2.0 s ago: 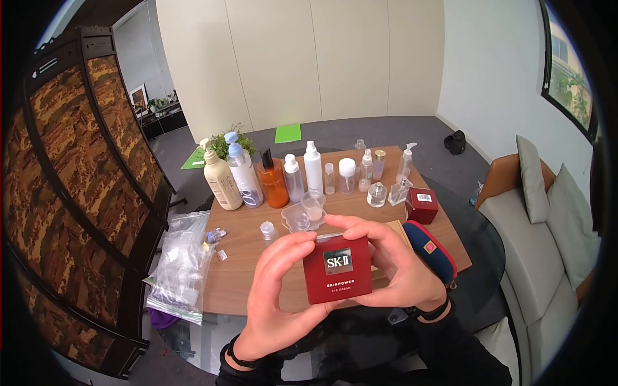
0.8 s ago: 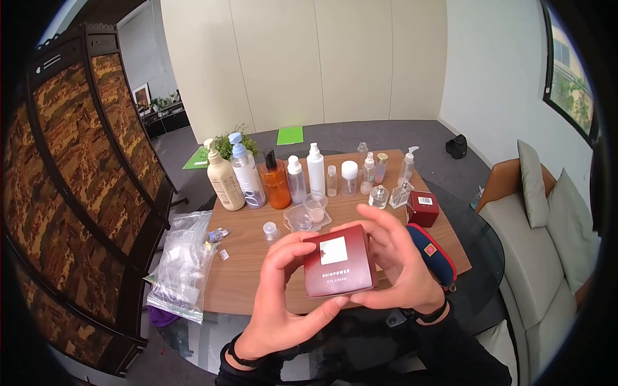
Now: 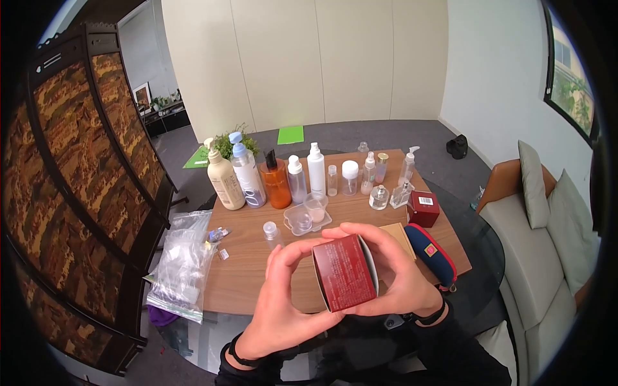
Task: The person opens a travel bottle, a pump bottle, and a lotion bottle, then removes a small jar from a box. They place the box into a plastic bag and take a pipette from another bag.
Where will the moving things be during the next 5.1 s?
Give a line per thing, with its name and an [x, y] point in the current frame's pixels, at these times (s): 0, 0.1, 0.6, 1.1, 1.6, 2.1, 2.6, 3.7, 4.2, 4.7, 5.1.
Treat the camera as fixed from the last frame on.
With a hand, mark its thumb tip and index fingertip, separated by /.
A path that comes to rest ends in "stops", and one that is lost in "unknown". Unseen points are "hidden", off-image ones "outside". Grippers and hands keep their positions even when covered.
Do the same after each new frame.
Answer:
small red SK-II box: [345, 273] [349, 269] [344, 268] [346, 271] [347, 265] [345, 272] [337, 266] [328, 295] [317, 290] [289, 281] [321, 300]
brown cardboard box: [394, 237] [394, 237] [394, 237] [394, 237] [394, 237] [394, 237] [394, 237] [394, 237] [377, 269] [359, 284] [364, 295]
left hand: [344, 309]/[313, 244] [348, 309]/[317, 238] [349, 318]/[315, 232] [350, 318]/[321, 242] [342, 303]/[302, 235] [344, 305]/[318, 242] [340, 301]/[308, 240] [326, 296]/[324, 282] [320, 292]/[312, 273] [302, 293]/[281, 261] [324, 309]/[307, 265]
right hand: [346, 314]/[340, 223] [349, 311]/[344, 220] [347, 312]/[342, 224] [350, 315]/[342, 225] [365, 292]/[356, 232] [363, 284]/[350, 241] [355, 298]/[346, 240] [339, 293]/[331, 272] [378, 285]/[366, 233] [365, 304]/[345, 253] [338, 308]/[318, 278]

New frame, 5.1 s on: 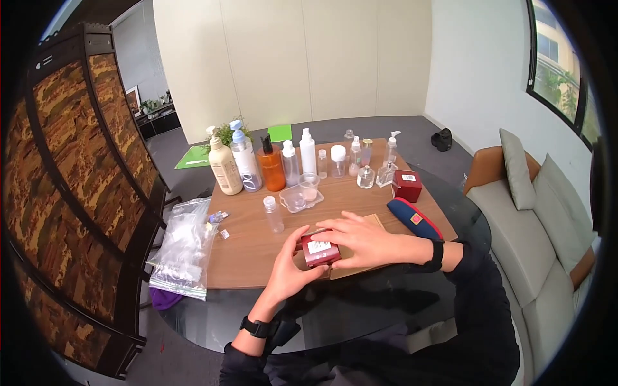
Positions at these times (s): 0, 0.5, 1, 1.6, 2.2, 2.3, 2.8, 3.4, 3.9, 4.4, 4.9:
small red SK-II box: [321, 251] [413, 171] stops
brown cardboard box: [359, 252] [359, 252] [359, 252] [357, 248] [347, 274] [347, 272] [348, 270] [346, 268] [346, 267] [341, 260] [342, 257]
left hand: [323, 268]/[305, 227] [325, 269]/[316, 243] [326, 270]/[319, 249] [333, 278]/[318, 243] [317, 304]/[299, 278] [312, 299]/[300, 283] [315, 286]/[309, 282] [308, 282]/[304, 273] [331, 302]/[339, 271] [328, 299]/[338, 267] [334, 291]/[334, 271]
right hand: [337, 265]/[316, 235] [413, 185]/[410, 155] [412, 180]/[405, 156] [374, 266]/[352, 222] [370, 285]/[358, 242] [376, 274]/[371, 240] [378, 264]/[378, 272] [377, 258]/[375, 266] [375, 253]/[369, 257] [371, 286]/[350, 265] [375, 275]/[369, 265]

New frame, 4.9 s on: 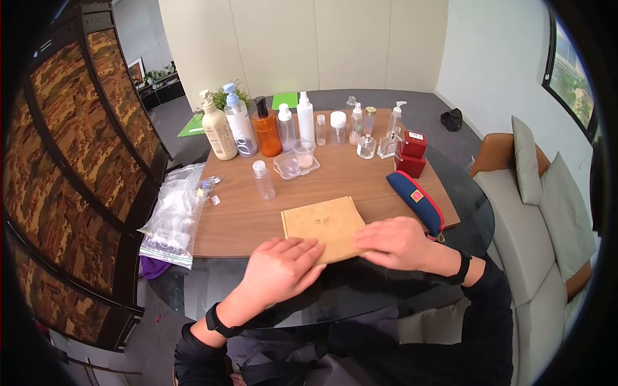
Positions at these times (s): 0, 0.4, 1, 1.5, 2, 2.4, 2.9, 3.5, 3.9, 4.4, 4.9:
brown cardboard box: [324, 231] [328, 235] [325, 220] [326, 216] [325, 216] [324, 217] [327, 215] [328, 225] [333, 226] stops
clear glass spray bottle with silver top: hidden [328, 228] [328, 228] [328, 228] [328, 228] [328, 228] [320, 234] [322, 240] [327, 242] [327, 248] [333, 238]
left hand: [317, 268]/[318, 246] [298, 254]/[297, 234] [315, 271]/[321, 246] [316, 273]/[324, 246] [318, 279]/[324, 246] [319, 278]/[324, 245] [319, 276]/[324, 246] [303, 263]/[310, 249] [311, 264]/[310, 256] stops
right hand: [365, 254]/[359, 242] [357, 186]/[355, 175] [362, 155]/[360, 140] [348, 137]/[351, 133] [343, 150]/[336, 126] [336, 175]/[326, 142] [333, 239]/[318, 228] [328, 250]/[314, 232] [332, 253]/[323, 236] [332, 254]/[322, 237] [336, 248]/[330, 226]

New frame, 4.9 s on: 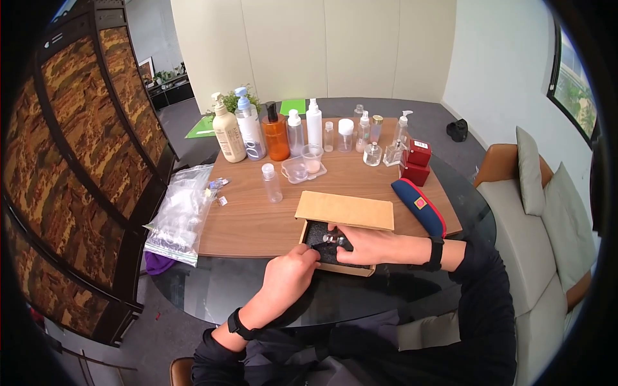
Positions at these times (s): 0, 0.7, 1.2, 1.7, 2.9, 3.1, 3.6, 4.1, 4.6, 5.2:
brown cardboard box: [342, 233] [340, 231] [344, 227] [341, 223] [337, 221] [344, 218] stops
clear glass spray bottle with silver top: [338, 240] [353, 202] [359, 193] [337, 179] [355, 206] [362, 202] [359, 205] [338, 181] [339, 177] [342, 183]
left hand: [317, 264]/[314, 260] [318, 264]/[316, 261] [325, 260]/[324, 257] [328, 257]/[330, 254] [326, 251]/[327, 246] [323, 231]/[326, 225] [353, 183]/[353, 159] [330, 161]/[317, 138] [336, 167]/[316, 152] [335, 170]/[322, 149]
right hand: [340, 250]/[335, 229] [358, 183]/[351, 186] [358, 168]/[351, 174] [335, 146]/[333, 158] [360, 141]/[304, 166] [371, 138]/[314, 156] [370, 152]/[331, 144] [328, 205]/[312, 157] [323, 196]/[335, 134] [329, 207]/[325, 142]

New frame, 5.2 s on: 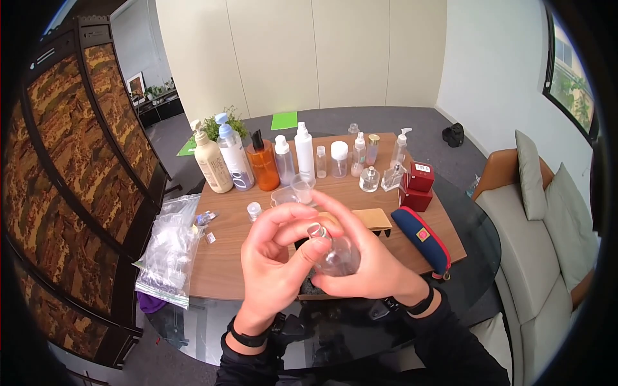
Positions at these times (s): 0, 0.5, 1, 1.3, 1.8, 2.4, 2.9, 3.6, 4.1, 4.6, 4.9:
brown cardboard box: [342, 266] [342, 266] [342, 266] [342, 266] [340, 271] [325, 269] [327, 270] [322, 274] [323, 274] [324, 271] [325, 269]
clear glass spray bottle with silver top: [334, 253] [335, 241] [339, 257] [344, 233] [355, 232] [407, 255] [320, 281] stops
left hand: [325, 244]/[308, 215] [323, 235]/[308, 196] [326, 250]/[320, 208] [321, 245]/[306, 197] [310, 242]/[315, 222] [286, 223]/[279, 209] [288, 229]/[279, 217] [287, 233]/[279, 223] [283, 253]/[284, 236] [289, 285]/[276, 243] [275, 269]/[274, 236]
right hand: [320, 278]/[313, 198] [319, 273]/[327, 186] [322, 285]/[311, 197] [323, 263]/[327, 180] [329, 260]/[337, 176] [400, 243]/[385, 215] [331, 283]/[309, 274] [337, 274]/[325, 268] [379, 261]/[373, 244] [357, 277]/[362, 224] [365, 259]/[362, 224]

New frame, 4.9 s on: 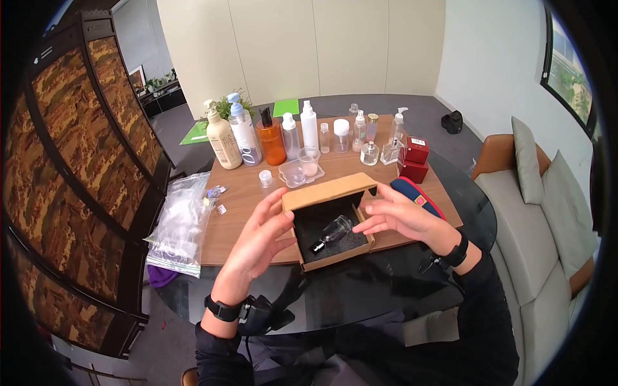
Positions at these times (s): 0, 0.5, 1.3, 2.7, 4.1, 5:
brown cardboard box: [332, 225] [338, 232] [333, 240] [328, 235] stops
clear zip bag with green seal: [180, 224] [180, 224] [180, 224] [180, 224] [176, 218] [292, 246]
left hand: [289, 217]/[286, 191] [313, 251]/[307, 214] [305, 270]/[291, 240] [306, 272]/[307, 234] [184, 262]/[180, 259] [310, 295]/[310, 290]
right hand: [368, 209]/[364, 184] [369, 237]/[359, 199] [376, 254]/[373, 223] [364, 258]/[352, 227] [367, 253]/[355, 226] [310, 292]/[311, 295]

